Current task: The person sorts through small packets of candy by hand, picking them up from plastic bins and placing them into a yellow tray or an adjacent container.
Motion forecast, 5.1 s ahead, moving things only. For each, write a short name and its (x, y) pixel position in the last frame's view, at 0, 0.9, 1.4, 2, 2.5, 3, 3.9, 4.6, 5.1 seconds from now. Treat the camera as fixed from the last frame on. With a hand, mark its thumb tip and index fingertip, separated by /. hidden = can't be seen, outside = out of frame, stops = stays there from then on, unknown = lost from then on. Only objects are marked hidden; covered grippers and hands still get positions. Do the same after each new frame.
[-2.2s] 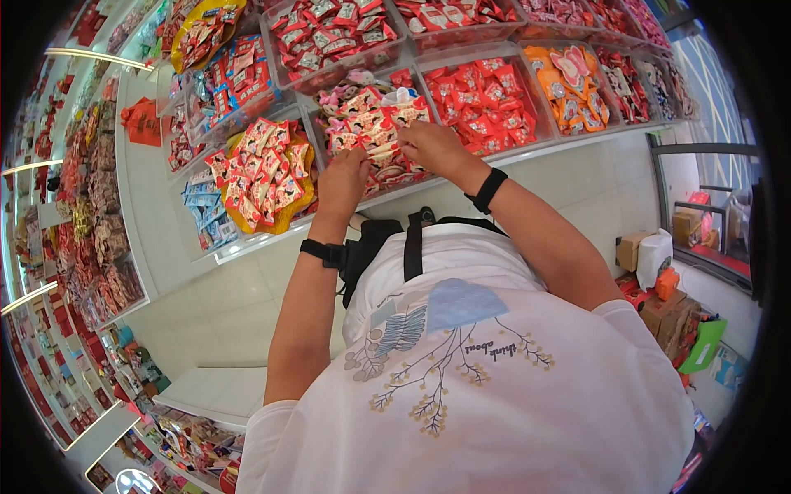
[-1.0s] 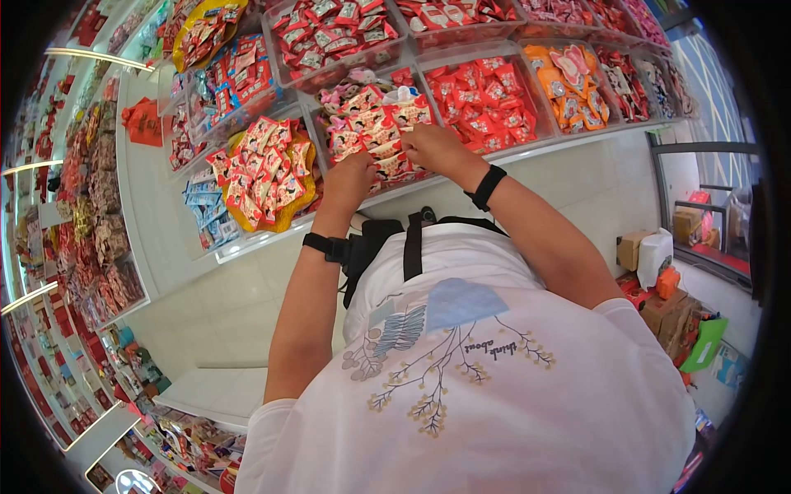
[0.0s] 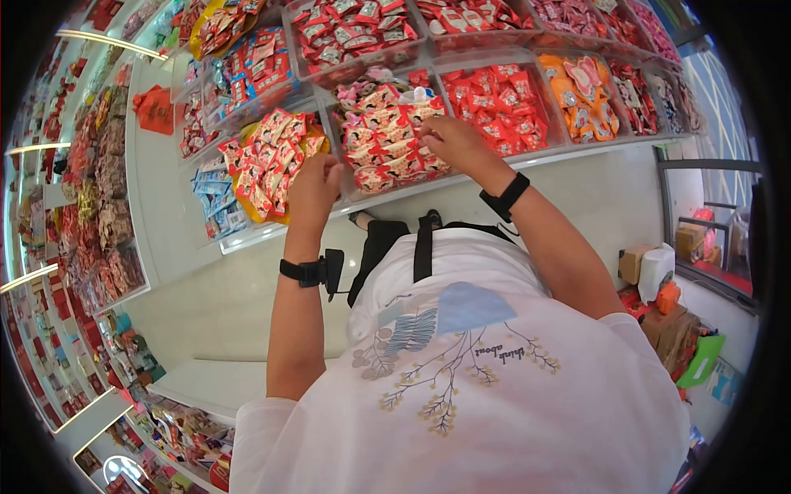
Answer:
red and cream candy packet: (247, 184) (250, 194) (249, 186) (372, 148) (383, 136) (389, 139) (416, 162) (409, 169) (407, 169)
left hand: (340, 168)/(333, 166) (285, 207)/(274, 203) (272, 204)/(267, 197) (367, 160)/(367, 133) (385, 166)/(367, 117) (372, 148)/(369, 141) (406, 178)/(410, 166) (397, 185)/(392, 175) (396, 180)/(392, 174)
right hand: (427, 139)/(427, 134) (434, 133)/(433, 134) (437, 130)/(433, 132) (391, 161)/(377, 133) (398, 147)/(391, 116) (405, 145)/(398, 132) (431, 143)/(429, 136) (431, 168)/(424, 166) (428, 165)/(426, 164)

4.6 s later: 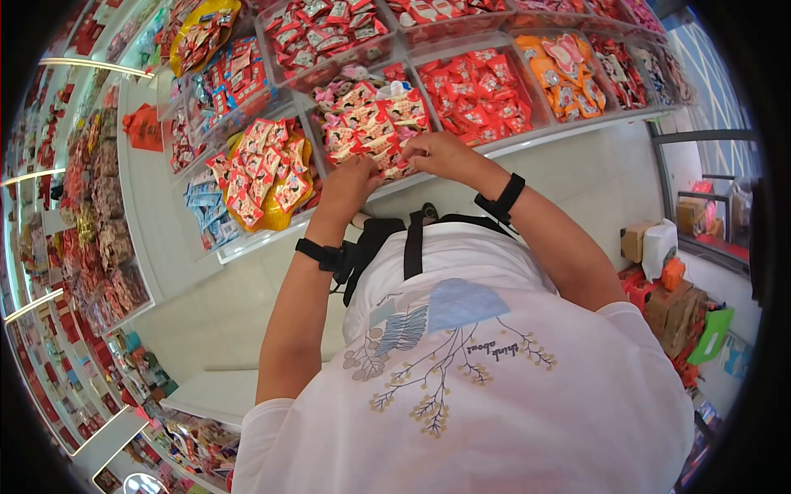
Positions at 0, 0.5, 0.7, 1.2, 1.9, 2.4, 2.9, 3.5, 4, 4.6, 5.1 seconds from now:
red and cream candy packet: hidden hidden (257, 134) (257, 134) (258, 132) (295, 102) (318, 99) (323, 105) (318, 116) stops
left hand: (379, 181)/(374, 171) (379, 176)/(374, 170) (364, 175)/(358, 167) (231, 177)/(226, 173) (257, 146)/(244, 137) (285, 109)/(279, 104) (309, 105)/(306, 95) (313, 107)/(310, 101) (259, 127)/(253, 121) (252, 150)/(237, 140) (242, 142)/(237, 138)
right hand: (412, 161)/(405, 159) (409, 158)/(407, 157) (410, 154)/(411, 151) (397, 116)/(398, 121) (372, 130)/(374, 133) (357, 122)/(358, 124) (371, 126)/(374, 129) (372, 128)/(376, 131) (373, 128)/(375, 131) (363, 130)/(366, 133) (357, 134)/(360, 138)

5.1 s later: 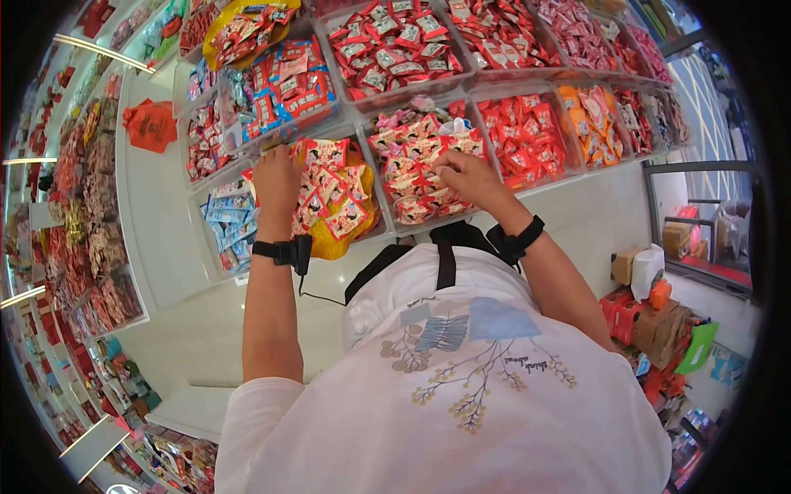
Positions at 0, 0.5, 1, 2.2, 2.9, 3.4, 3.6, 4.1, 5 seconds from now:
red and cream candy packet: (297, 153) (407, 159) (430, 152) (458, 108) stops
red and cream candy packet: hidden hidden hidden hidden hidden hidden (258, 177) (257, 184) (291, 164)
left hand: (292, 157)/(286, 153) (402, 180)/(408, 159) (418, 138)/(418, 138) (444, 103)/(440, 98) (441, 107)/(435, 100) (296, 141)/(292, 139) (266, 188)/(260, 185) (277, 208)/(267, 204) (290, 173)/(281, 175)
right hand: (438, 171)/(437, 175) (414, 151)/(405, 151) (446, 155)/(440, 146) (500, 157)/(494, 154) (498, 158)/(491, 157) (470, 161)/(462, 156) (451, 163)/(446, 160) (441, 164)/(435, 163) (459, 170)/(451, 169)

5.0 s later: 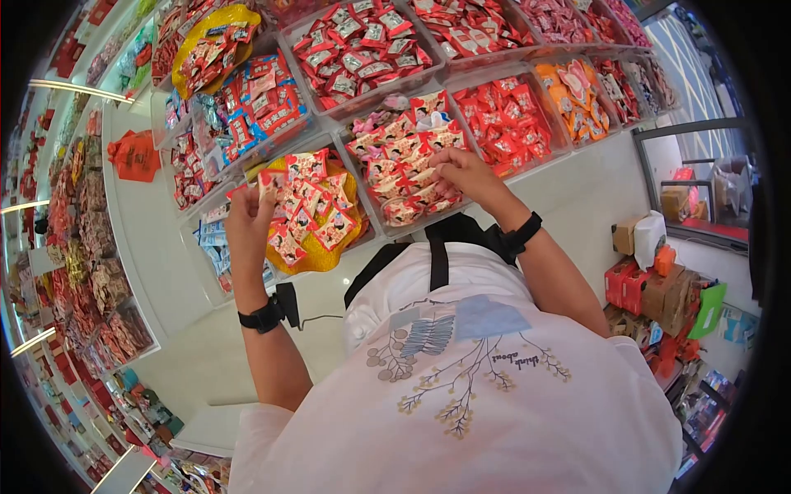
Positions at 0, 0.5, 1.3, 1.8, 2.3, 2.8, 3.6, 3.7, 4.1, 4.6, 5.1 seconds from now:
red and cream candy packet: (271, 184) (387, 105) (395, 108) stops
red and cream candy packet: hidden (245, 198) (245, 198) (245, 198) (245, 198) (242, 204) (262, 173) (300, 166) (389, 174) (364, 129) (371, 127)
left hand: (270, 194)/(262, 197) (382, 110)/(370, 105) (390, 111)/(385, 107) (381, 114)/(384, 110) (387, 133)/(380, 115) (232, 204)/(222, 204) (265, 183)/(262, 175) (297, 176)/(294, 166) (386, 187)/(383, 174) (353, 130)/(354, 118) (361, 128)/(360, 116)
right hand: (440, 167)/(432, 166) (462, 167)/(456, 165) (459, 166)/(452, 165) (459, 168)/(451, 166) (459, 164)/(453, 164) (437, 166)/(430, 167) (419, 167)/(411, 167) (400, 166)/(393, 164) (401, 177)/(396, 177) (461, 168)/(454, 174) (465, 171)/(458, 175)

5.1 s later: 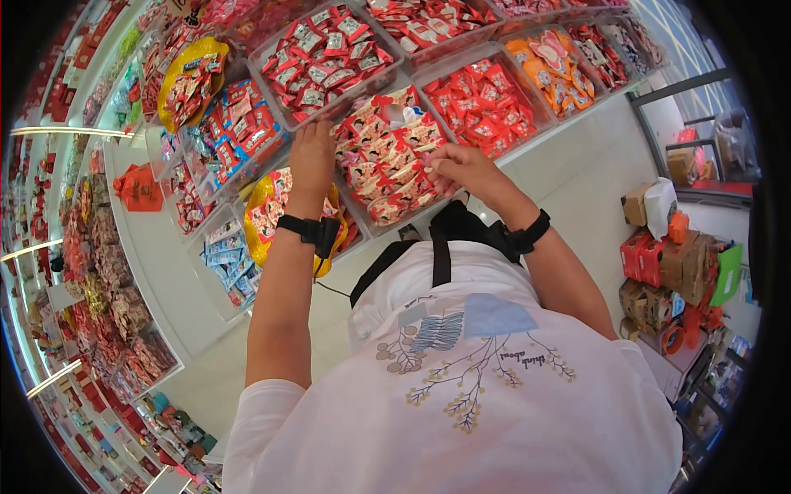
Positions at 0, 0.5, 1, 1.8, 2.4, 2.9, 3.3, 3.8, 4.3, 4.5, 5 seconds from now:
red and cream candy packet: hidden hidden hidden (320, 200) (320, 200) (320, 200) (318, 200) (347, 170) (369, 145) (365, 135) (386, 165)
left hand: (333, 136)/(330, 125) (333, 136)/(331, 128) (330, 145)/(324, 131) (270, 232)/(263, 227) (296, 255)/(263, 244) (276, 258)/(264, 253) (271, 257)/(266, 255) (315, 198)/(303, 183) (362, 158)/(357, 154) (365, 154)/(368, 153) (373, 169)/(370, 152)
right hand: (434, 161)/(429, 167) (429, 160)/(429, 168) (439, 166)/(437, 170) (449, 156)/(444, 161) (439, 154)/(437, 161) (354, 185)/(354, 189) (314, 216)/(319, 220) (343, 162)/(337, 161) (378, 138)/(371, 143) (377, 143)/(377, 150) (396, 170)/(396, 168)

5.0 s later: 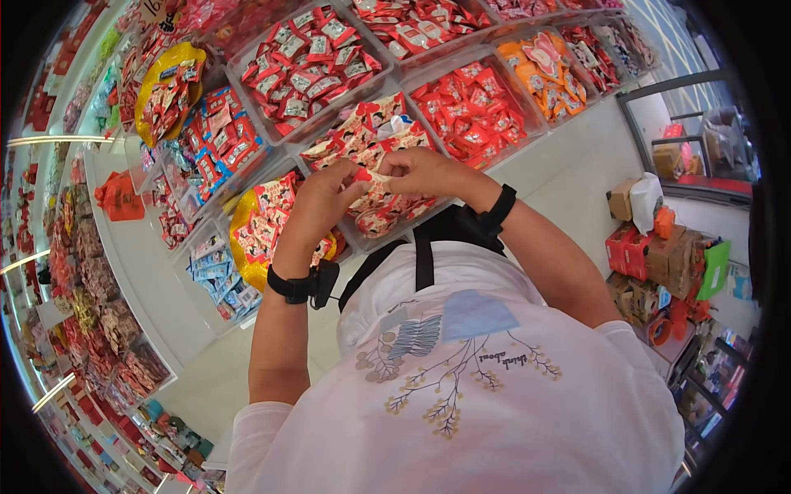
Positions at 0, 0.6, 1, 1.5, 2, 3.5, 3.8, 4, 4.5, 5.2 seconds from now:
red and cream candy packet: (374, 180) (380, 116) (383, 113) (388, 111) stops
red and cream candy packet: (277, 193) hidden hidden hidden hidden (277, 192) (279, 191) (258, 197) (330, 154) (388, 125)
left hand: (363, 188)/(358, 169) (364, 117)/(358, 114) (369, 113)/(364, 111) (375, 111)/(369, 109) (380, 115)/(377, 116) (264, 195)/(250, 198) (267, 192)/(256, 199) (252, 199)/(247, 204) (330, 160)/(328, 151) (380, 127)/(374, 123)
right hand: (386, 188)/(386, 186) (409, 125)/(402, 115) (409, 126)/(409, 126) (413, 130)/(411, 131) (412, 133)/(408, 131) (401, 166)/(392, 155) (413, 174)/(406, 169) (415, 175)/(408, 172) (415, 145)/(407, 129) (418, 143)/(413, 132)

